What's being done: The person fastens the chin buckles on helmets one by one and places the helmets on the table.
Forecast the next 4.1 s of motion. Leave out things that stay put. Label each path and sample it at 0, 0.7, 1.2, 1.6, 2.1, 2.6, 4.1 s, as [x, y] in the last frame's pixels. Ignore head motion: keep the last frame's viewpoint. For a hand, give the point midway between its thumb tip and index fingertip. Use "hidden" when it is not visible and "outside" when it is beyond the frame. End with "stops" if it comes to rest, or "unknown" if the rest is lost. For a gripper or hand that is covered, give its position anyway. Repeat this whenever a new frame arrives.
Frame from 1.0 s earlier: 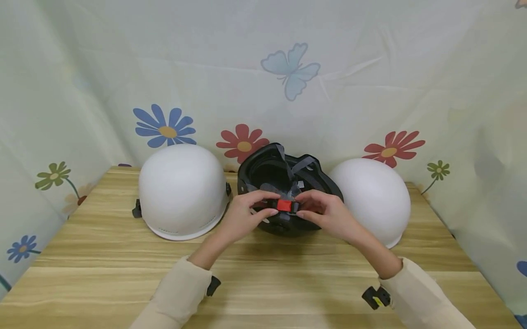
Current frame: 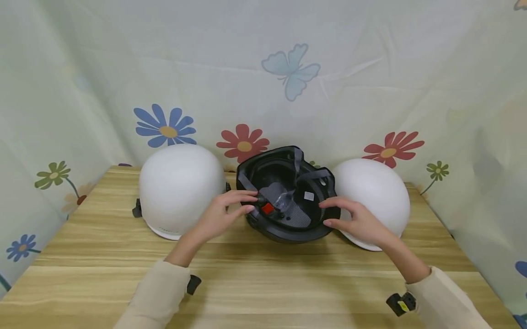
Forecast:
black helmet: [286, 194] [287, 197] [285, 196] [282, 193] [280, 192] [277, 190] [293, 186]
left hand: [251, 203] [244, 200] [250, 199] [277, 226] [277, 232] [273, 231] [259, 198]
right hand: [316, 214] [318, 224] [310, 226] [306, 223] [305, 223] [309, 214] [323, 208]

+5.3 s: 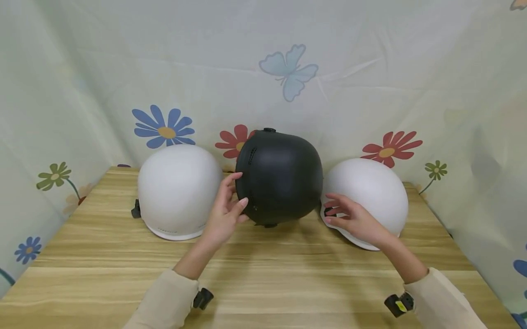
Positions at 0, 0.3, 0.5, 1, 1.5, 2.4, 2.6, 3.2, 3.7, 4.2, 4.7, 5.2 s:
black helmet: [279, 178] [273, 178] [274, 183] [275, 192] [273, 193] [277, 196] [277, 197] stops
left hand: [241, 186] [237, 186] [237, 190] [238, 198] [235, 203] [239, 217] [239, 219] [240, 221] [240, 224] [238, 213] stops
right hand: [319, 207] [318, 207] [315, 209] [315, 209] [313, 211] [314, 208] [313, 207] [312, 208] [311, 207] [309, 203] [311, 201] [310, 198]

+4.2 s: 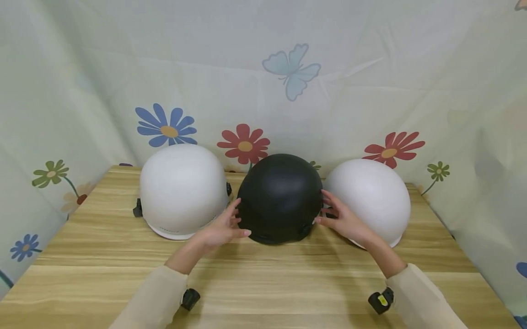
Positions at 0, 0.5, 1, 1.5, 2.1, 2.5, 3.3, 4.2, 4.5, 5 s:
left hand: [241, 212] [240, 211] [241, 214] [229, 216] [200, 218] [181, 220] [148, 215] stops
right hand: [312, 203] [314, 201] [312, 198] [315, 205] [303, 209] [292, 212] [264, 226] [230, 218] [225, 213] [216, 202]

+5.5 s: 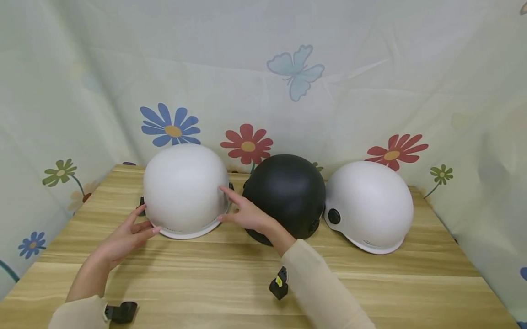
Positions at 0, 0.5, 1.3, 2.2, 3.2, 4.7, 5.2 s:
white helmet: [186, 191] [186, 191] [181, 182] [180, 184] [195, 191] [196, 194] [194, 195]
left hand: [151, 213] [149, 210] [147, 197] [144, 193] [169, 205] [194, 221] [202, 230]
right hand: [215, 200] [215, 199] [217, 197] [218, 200] [226, 198] [233, 196] [230, 195]

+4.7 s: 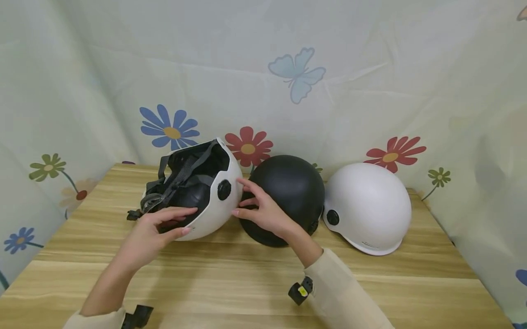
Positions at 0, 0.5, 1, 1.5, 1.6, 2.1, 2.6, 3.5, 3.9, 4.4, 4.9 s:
left hand: [192, 218] [200, 227] [202, 228] [205, 226] [206, 227] [204, 227] [198, 226] [129, 188] [129, 182] [132, 176] [140, 180]

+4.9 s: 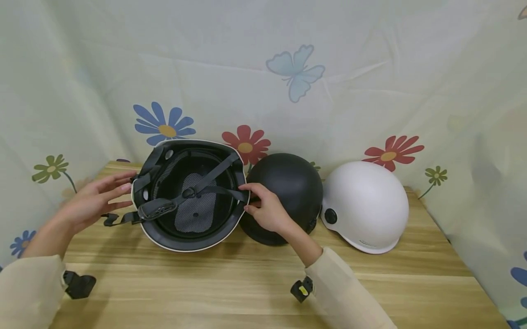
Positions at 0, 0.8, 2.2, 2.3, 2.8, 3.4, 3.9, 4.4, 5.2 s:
left hand: [134, 179] [127, 182] [125, 174] [126, 173] [130, 174] [129, 169] [136, 181] [138, 187] [140, 195]
right hand: [238, 197] [238, 198] [238, 198] [238, 199] [238, 199] [238, 197] [236, 195] [236, 190] [212, 207]

